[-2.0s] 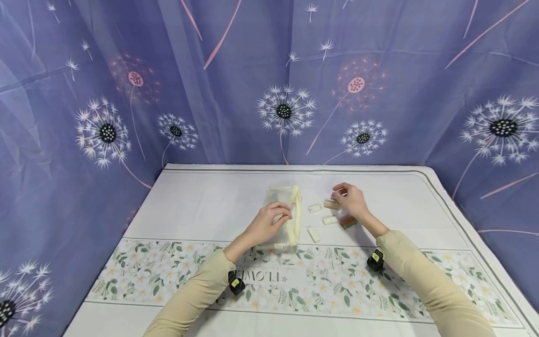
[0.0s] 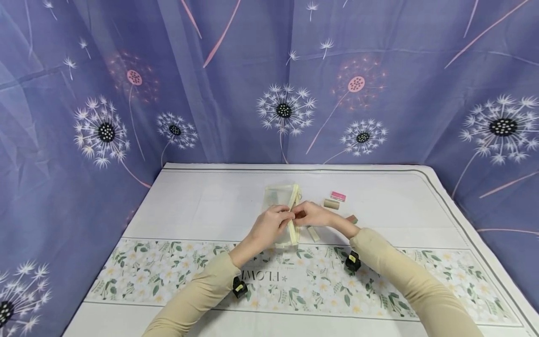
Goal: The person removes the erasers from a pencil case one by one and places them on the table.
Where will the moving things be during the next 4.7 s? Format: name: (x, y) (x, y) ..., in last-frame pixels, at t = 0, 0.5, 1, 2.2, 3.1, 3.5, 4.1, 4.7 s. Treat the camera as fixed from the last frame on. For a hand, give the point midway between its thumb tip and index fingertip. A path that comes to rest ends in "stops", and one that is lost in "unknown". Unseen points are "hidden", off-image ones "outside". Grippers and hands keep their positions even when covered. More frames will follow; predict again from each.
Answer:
right hand: (293, 221) (289, 230) (287, 223) (292, 226) (296, 221) (298, 218) (303, 216) (306, 216)

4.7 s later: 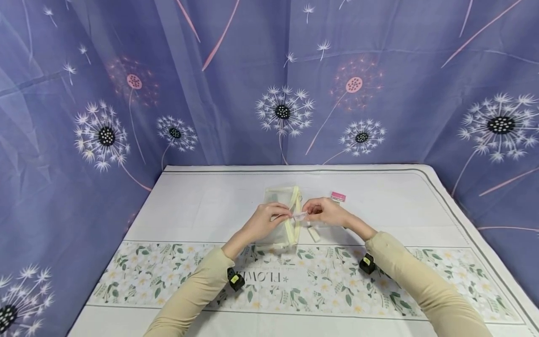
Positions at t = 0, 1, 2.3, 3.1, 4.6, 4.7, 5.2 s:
pale lilac eraser: (301, 216) (306, 214) (313, 212) (317, 210) (328, 211) (328, 211) (332, 211)
right hand: (306, 216) (313, 215) (320, 212) (326, 210) (335, 210) (336, 209) (341, 210)

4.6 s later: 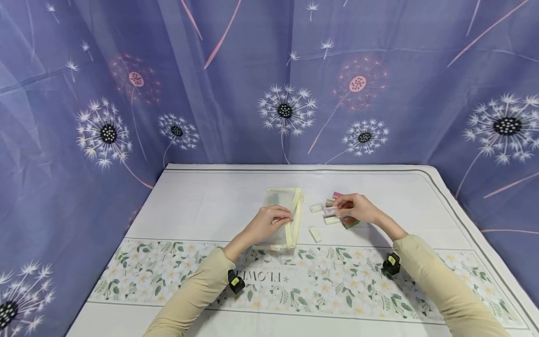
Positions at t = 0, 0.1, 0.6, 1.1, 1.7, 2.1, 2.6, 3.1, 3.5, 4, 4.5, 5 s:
pale lilac eraser: (329, 212) (330, 212) (334, 211) (339, 212) (344, 212) (346, 212) (349, 212) stops
right hand: (337, 210) (338, 210) (343, 210) (346, 210) (350, 210) (353, 210) (356, 210) (358, 210) (357, 208) (351, 198) (342, 198) (327, 204)

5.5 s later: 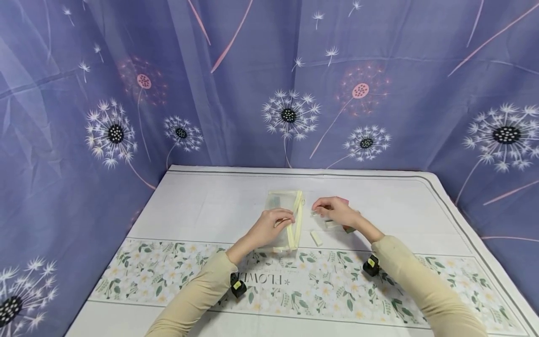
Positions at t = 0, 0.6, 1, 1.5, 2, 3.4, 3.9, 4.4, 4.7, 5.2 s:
right hand: (317, 210) (306, 210) (301, 212) (298, 216) (297, 215) unknown

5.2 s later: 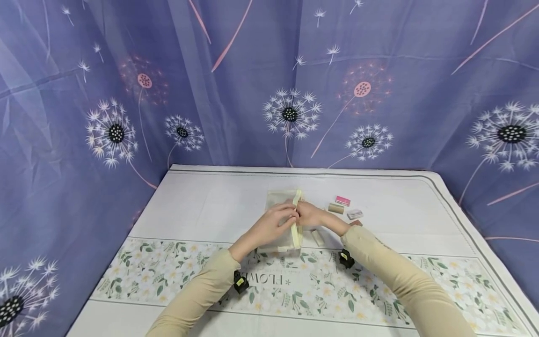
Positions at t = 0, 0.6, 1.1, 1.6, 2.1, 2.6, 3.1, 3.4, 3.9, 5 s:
right hand: (297, 222) (296, 224) (294, 223) (295, 221) (297, 219) (298, 219) (301, 219) (302, 219) (304, 220) (308, 223)

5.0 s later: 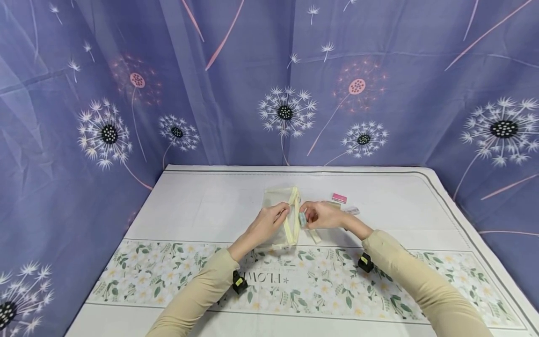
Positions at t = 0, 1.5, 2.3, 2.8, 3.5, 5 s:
light teal eraser: (302, 220) (305, 223) (308, 223) (310, 224) (315, 225) (321, 235)
right hand: (305, 221) (308, 224) (310, 224) (313, 224) (318, 227) (325, 236)

